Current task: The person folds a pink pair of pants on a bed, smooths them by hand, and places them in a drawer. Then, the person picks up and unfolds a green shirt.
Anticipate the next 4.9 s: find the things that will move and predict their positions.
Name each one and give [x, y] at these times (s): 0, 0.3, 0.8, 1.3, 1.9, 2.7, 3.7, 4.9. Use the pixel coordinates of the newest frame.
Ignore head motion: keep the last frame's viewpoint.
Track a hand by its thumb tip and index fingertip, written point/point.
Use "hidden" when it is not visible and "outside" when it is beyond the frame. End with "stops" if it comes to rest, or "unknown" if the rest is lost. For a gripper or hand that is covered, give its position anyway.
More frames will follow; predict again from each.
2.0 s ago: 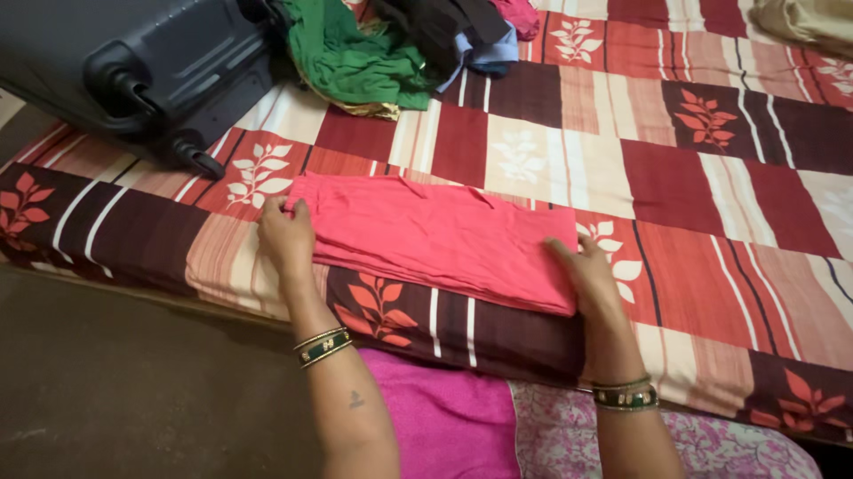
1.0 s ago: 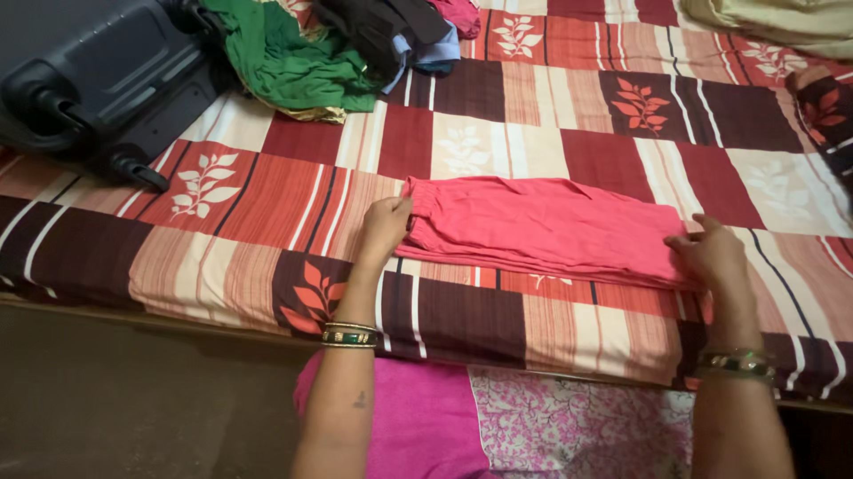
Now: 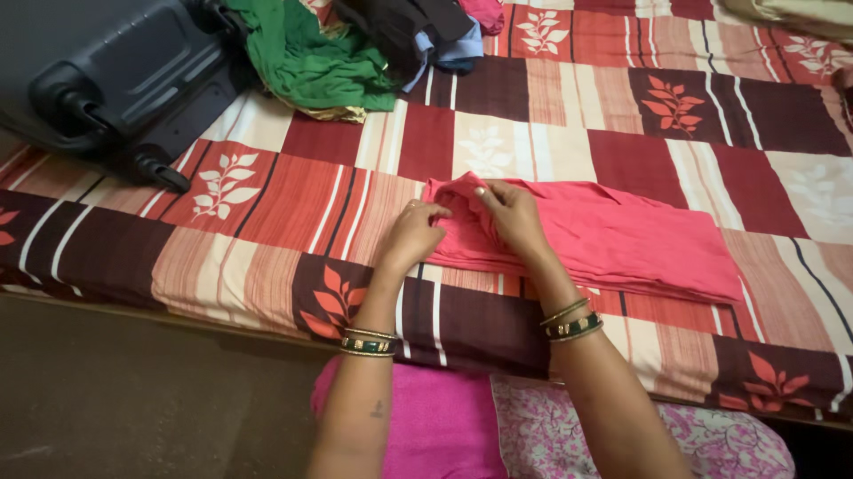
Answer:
pink pants: [580, 237] [574, 238] [585, 237] [567, 238] [567, 238] [567, 238] [568, 232] [501, 224]
left hand: [437, 235]/[444, 217] [424, 207]/[428, 227] [451, 202]/[450, 169] [490, 204]/[499, 177] [502, 226]/[473, 192] [505, 232]/[507, 199] [598, 298]/[581, 231] [446, 196]/[446, 169]
right hand: [478, 190]/[472, 188] [438, 245]/[439, 237] [502, 211]/[493, 201] [479, 241]/[484, 208] [612, 242]/[633, 210] [507, 227]/[522, 193] [719, 272]/[711, 279] [434, 260]/[437, 226]

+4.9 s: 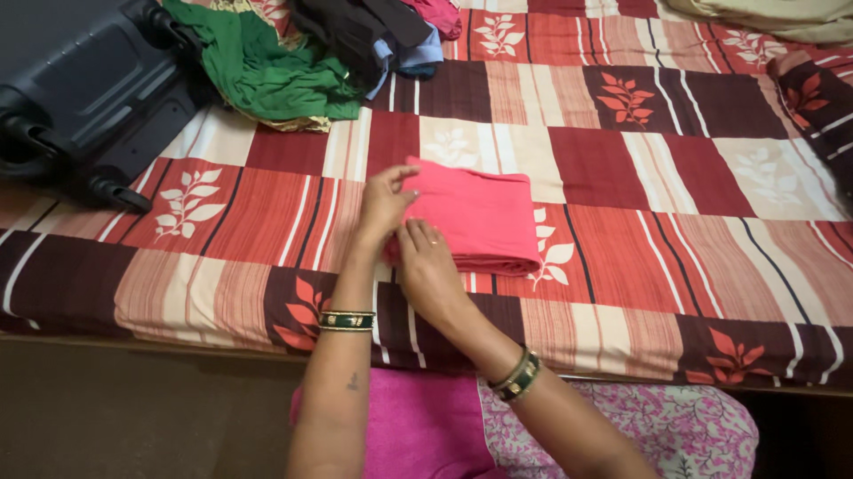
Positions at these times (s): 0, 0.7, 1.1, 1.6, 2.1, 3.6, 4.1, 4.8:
left hand: [414, 194]/[413, 168] [410, 202]/[399, 177] [487, 234]/[454, 186] [487, 248]/[451, 192] [489, 245]/[452, 191] [522, 124]/[501, 136] [478, 225]/[453, 185] [462, 217]/[441, 185]
right hand: [405, 257]/[406, 223] [522, 264]/[514, 256] [527, 264]/[512, 255] [504, 196]/[503, 176] [502, 213]/[513, 231] [504, 224]/[511, 225] [497, 226]/[523, 204] [452, 198]/[449, 183]

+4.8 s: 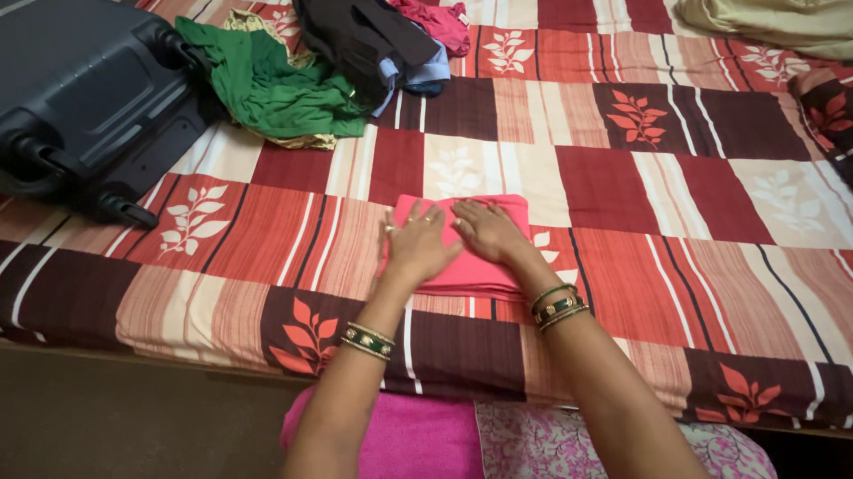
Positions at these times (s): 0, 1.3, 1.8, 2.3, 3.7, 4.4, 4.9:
pink pants: [460, 247] [463, 229] [469, 176] [471, 247] stops
left hand: [463, 241]/[442, 207] [437, 191]/[434, 195] [499, 184]/[505, 167] [509, 319]/[512, 313] [482, 253]/[451, 208] [503, 213]/[482, 188] [479, 215]/[435, 191]
right hand: [453, 220]/[452, 203] [557, 232]/[558, 221] [552, 225]/[553, 216] [550, 229]/[552, 220] [448, 207]/[459, 182] [460, 241]/[469, 198] [464, 220]/[496, 192]

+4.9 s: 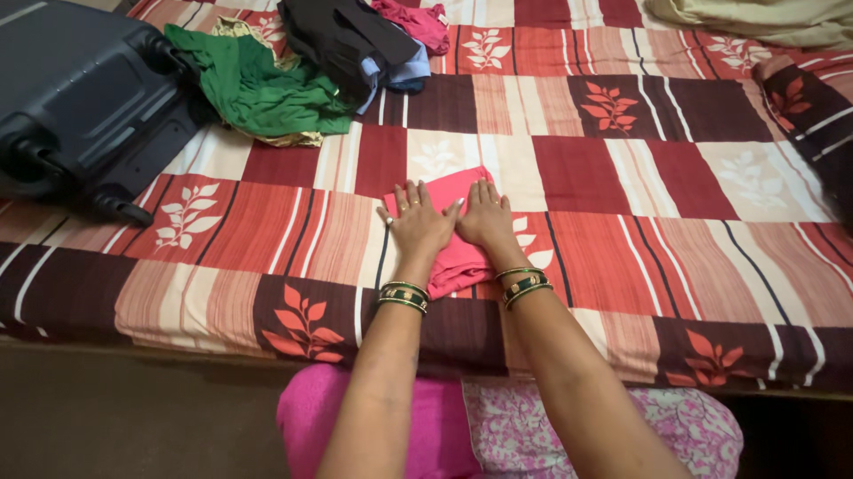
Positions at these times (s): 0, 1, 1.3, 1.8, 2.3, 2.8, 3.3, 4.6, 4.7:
pink pants: [450, 232] [450, 232] [455, 225] [461, 219] [688, 341] outside outside outside hidden
left hand: [460, 200]/[418, 181] [473, 266]/[424, 239] [437, 253]/[389, 237] [410, 267]/[416, 245] [529, 281]/[589, 266] outside outside [561, 278]/[553, 243] [543, 269]/[532, 242]
right hand: [448, 208]/[478, 181] [475, 245]/[530, 221] [506, 266]/[505, 260] [468, 221]/[469, 216] [724, 375]/[700, 339] outside outside [691, 355]/[712, 317] [653, 343]/[667, 304]

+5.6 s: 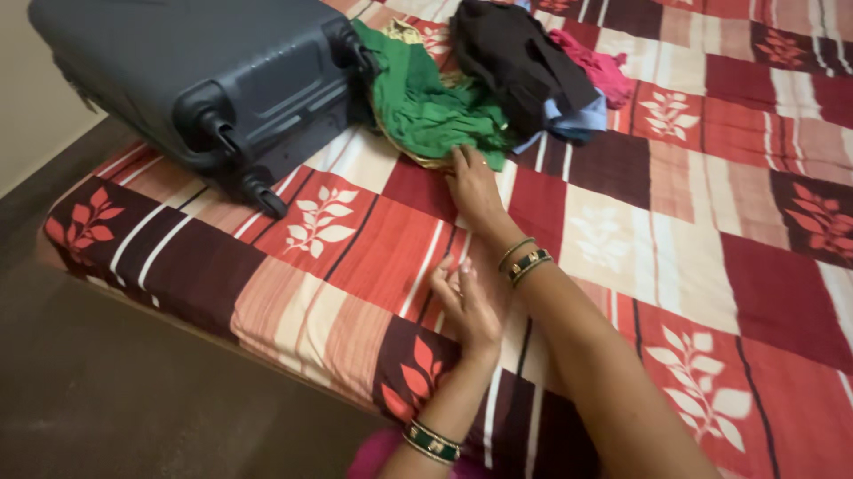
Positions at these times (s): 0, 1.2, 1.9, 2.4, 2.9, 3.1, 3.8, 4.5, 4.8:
green shirt: [429, 109] [450, 202] [477, 212] [508, 286] [564, 390] [574, 402] [604, 417] [698, 426] [656, 440]
left hand: [463, 267]/[457, 259] [402, 233]/[383, 227] [394, 235]/[363, 231] [394, 221]/[326, 228] [477, 286]/[468, 244] [477, 274]/[479, 252] [579, 396]/[601, 368] [456, 278]/[487, 249] [304, 245]/[294, 222]
right hand: [449, 179]/[455, 149] [637, 385]/[638, 371] [409, 214]/[445, 157] [529, 322]/[496, 309] outside/[559, 459] [589, 440]/[562, 400] [576, 333]/[586, 289] [679, 335]/[655, 291] [846, 184]/[846, 186]

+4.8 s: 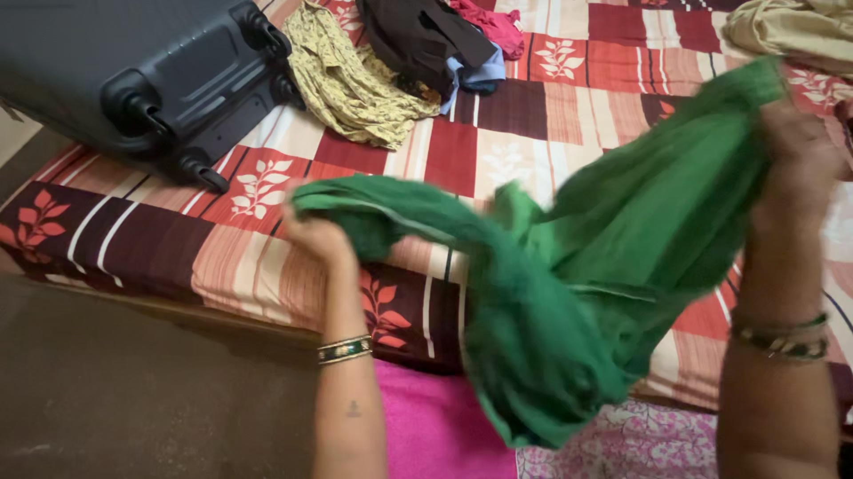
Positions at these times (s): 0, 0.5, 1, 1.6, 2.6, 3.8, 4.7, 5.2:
green shirt: [560, 293] [547, 293] [552, 285] [569, 209] [575, 143] [618, 179] stops
left hand: [303, 196]/[293, 175] [298, 208]/[290, 182] [286, 217]/[281, 208] [292, 198]/[306, 182] [546, 227]/[510, 184] [564, 270]/[568, 259] [558, 272]/[561, 262] [561, 271]/[561, 264]
right hand: [768, 122]/[769, 124] [577, 239]/[598, 203] [502, 335]/[496, 309] [649, 184]/[635, 182] [633, 263]/[651, 236] [628, 278]/[630, 267] [588, 282]/[591, 276] [596, 271]/[596, 269]

